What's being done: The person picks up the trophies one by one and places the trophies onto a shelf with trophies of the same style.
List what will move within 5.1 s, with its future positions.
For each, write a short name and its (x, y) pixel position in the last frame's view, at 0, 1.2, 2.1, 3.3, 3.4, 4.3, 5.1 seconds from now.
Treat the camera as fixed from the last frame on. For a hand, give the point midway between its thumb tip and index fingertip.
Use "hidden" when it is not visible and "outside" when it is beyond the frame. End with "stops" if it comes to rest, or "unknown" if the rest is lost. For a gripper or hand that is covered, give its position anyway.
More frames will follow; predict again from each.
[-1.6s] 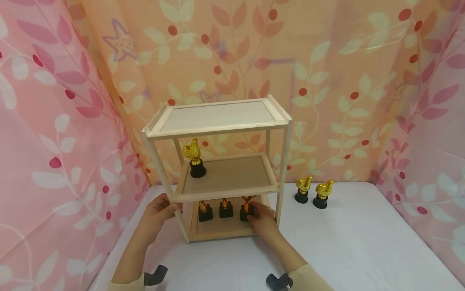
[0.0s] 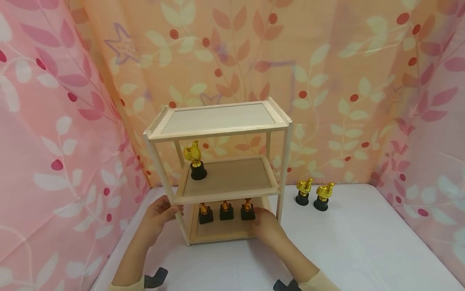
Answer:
right hand: (251, 217) (294, 202) (339, 175) (335, 182) (334, 184) (329, 194) (325, 201)

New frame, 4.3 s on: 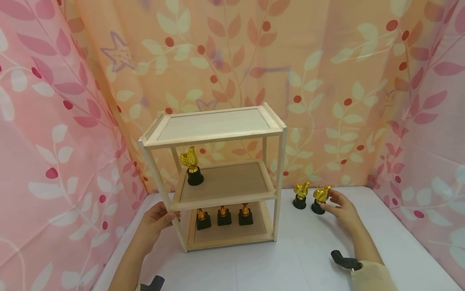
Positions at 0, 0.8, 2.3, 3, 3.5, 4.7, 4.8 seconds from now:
gold thumbs-up trophy with round black base: (320, 200) (320, 200) (323, 194) (326, 183) (325, 176) (318, 174) (316, 175)
right hand: (326, 197) (322, 204) (324, 198) (327, 186) (326, 179) (319, 180) (318, 181)

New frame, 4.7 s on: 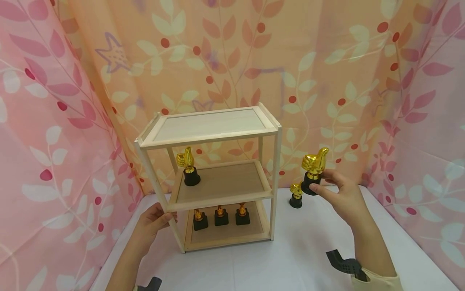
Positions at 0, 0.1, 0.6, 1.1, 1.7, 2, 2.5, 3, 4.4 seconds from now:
gold thumbs-up trophy with round black base: (312, 173) (311, 174) (303, 179) (285, 187) (263, 191) (248, 190) (233, 186) (220, 180) (212, 163)
right hand: (315, 179) (313, 180) (303, 185) (288, 196) (264, 201) (249, 199) (233, 194) (220, 187) (213, 168)

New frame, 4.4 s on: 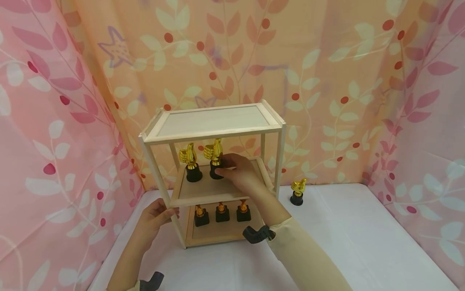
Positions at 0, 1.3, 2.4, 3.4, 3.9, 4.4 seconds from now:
right hand: (216, 165) (214, 165) (213, 165) (222, 162) (224, 169) (235, 182)

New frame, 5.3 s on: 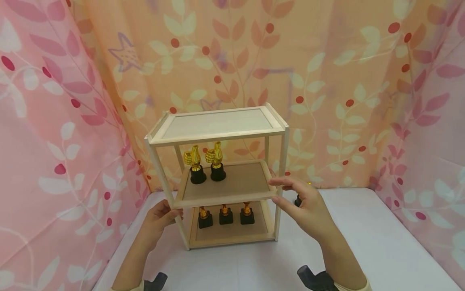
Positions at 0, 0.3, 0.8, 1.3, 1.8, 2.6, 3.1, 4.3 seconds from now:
right hand: (272, 192) (284, 187) (307, 175) (310, 171) (312, 176) (309, 189) (304, 196) (303, 200)

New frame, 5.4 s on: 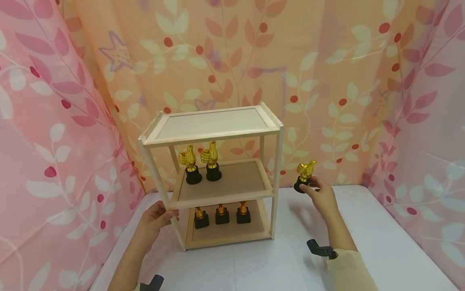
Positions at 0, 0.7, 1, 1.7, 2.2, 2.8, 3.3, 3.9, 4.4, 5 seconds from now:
gold thumbs-up trophy with round black base: (304, 177) (305, 168) (306, 167) (307, 165) (302, 169) (288, 178) (263, 187) (245, 173) (238, 164) (235, 159)
right hand: (304, 181) (306, 173) (306, 172) (306, 172) (301, 178) (287, 186) (263, 194) (244, 178) (239, 169) (237, 161)

